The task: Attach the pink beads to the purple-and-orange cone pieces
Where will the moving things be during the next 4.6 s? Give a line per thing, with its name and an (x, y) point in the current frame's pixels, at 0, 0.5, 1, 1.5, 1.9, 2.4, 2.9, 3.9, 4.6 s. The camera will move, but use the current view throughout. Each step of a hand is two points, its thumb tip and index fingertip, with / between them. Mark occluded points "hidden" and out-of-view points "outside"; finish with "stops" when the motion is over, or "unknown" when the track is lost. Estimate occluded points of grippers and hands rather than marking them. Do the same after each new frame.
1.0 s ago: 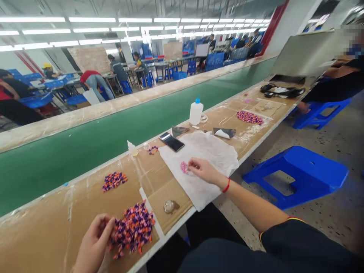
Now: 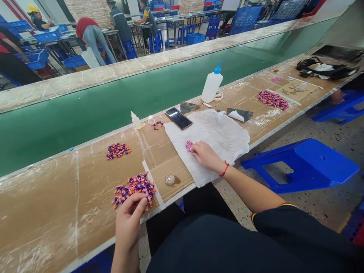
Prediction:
purple-and-orange cone piece: hidden (179, 182) (179, 184) (180, 184) (178, 184) (177, 183) (153, 193) (153, 206) (161, 201)
left hand: (147, 197)/(146, 197) (183, 182)/(183, 186) (182, 183)/(180, 189) (187, 181)/(178, 188) (178, 185)/(178, 190) (176, 184)/(178, 191) (155, 193)/(153, 194) (158, 211)/(154, 208) (164, 206)/(162, 205)
right hand: (194, 153)/(193, 157) (184, 176)/(185, 184) (183, 181)/(186, 186) (184, 184)/(184, 189) (184, 179)/(186, 184) (182, 182)/(184, 185) (175, 178)/(179, 181) (160, 204)/(166, 198) (167, 203)/(169, 201)

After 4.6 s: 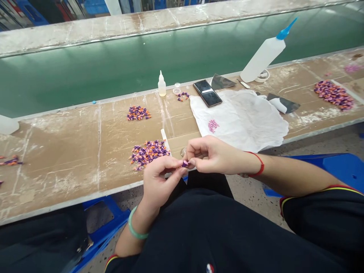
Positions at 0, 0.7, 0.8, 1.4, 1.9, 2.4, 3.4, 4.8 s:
purple-and-orange cone piece: (185, 163) (185, 163) (185, 163) (184, 159) (151, 141) (149, 114) hidden hidden
purple-and-orange cone piece: hidden hidden hidden hidden hidden hidden (161, 130) (205, 145)
left hand: (187, 168)/(185, 167) (186, 166)/(185, 167) (185, 165)/(185, 167) (187, 162)/(183, 159) (149, 139)/(150, 139) (145, 118)/(150, 117) (161, 129)/(160, 131) (204, 146)/(204, 153)
right hand: (190, 166)/(192, 165) (188, 164)/(195, 166) (189, 164)/(196, 165) (195, 148)/(192, 149) (208, 133)/(205, 136) (217, 131)/(215, 134) (218, 133)/(216, 134) (208, 144)/(206, 151)

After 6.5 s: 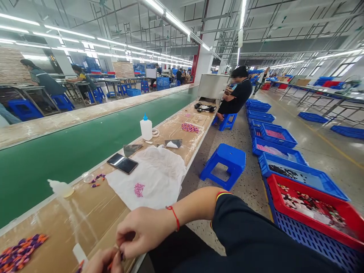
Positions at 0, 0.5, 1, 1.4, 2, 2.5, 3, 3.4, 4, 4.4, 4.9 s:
purple-and-orange cone piece: (121, 256) (118, 258) (104, 269) outside outside outside outside outside outside outside outside
right hand: (121, 256)/(123, 249) (120, 257)/(120, 253) (116, 240)/(120, 238) (116, 239)/(123, 242) (126, 243)/(130, 244) (126, 244)/(130, 242) (117, 254)/(124, 251) outside outside outside outside

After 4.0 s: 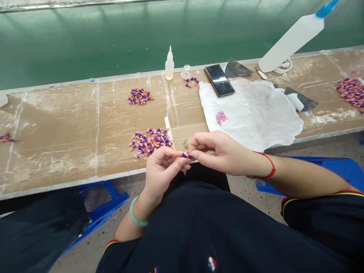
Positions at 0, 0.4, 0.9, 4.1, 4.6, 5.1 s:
left hand: (189, 159)/(182, 158) (192, 159)/(185, 157) (192, 160)/(190, 158) (142, 139)/(137, 138) (124, 99)/(119, 97) (128, 97)/(124, 96)
right hand: (190, 155)/(196, 160) (194, 154)/(197, 159) (197, 156)/(192, 158) (200, 168)/(198, 167) (200, 164)/(196, 164) (200, 163)/(195, 163)

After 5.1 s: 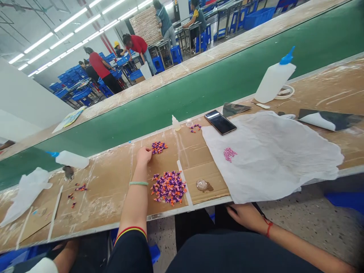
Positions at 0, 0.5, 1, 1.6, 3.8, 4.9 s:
purple-and-orange cone piece: hidden (141, 147) (156, 155) (186, 181) hidden hidden
left hand: (153, 148)/(150, 147) (143, 144)/(145, 146) (156, 155)/(155, 156) (188, 182)/(183, 180) unknown
right hand: (229, 207)/(224, 206) (229, 206)/(224, 207) (230, 219)/(225, 222) (243, 166)/(246, 170) (209, 181)/(218, 183) (213, 206)/(215, 204)

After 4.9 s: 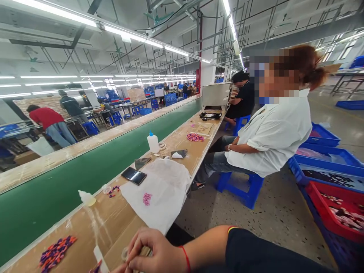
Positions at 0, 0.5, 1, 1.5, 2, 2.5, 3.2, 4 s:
purple-and-orange cone piece: hidden (133, 258) (135, 263) outside outside outside outside outside
right hand: (126, 270)/(133, 266) (135, 256)/(136, 260) (138, 257)/(141, 261) (136, 246)/(140, 247) (133, 247)/(136, 247) (128, 252)/(131, 251) outside outside

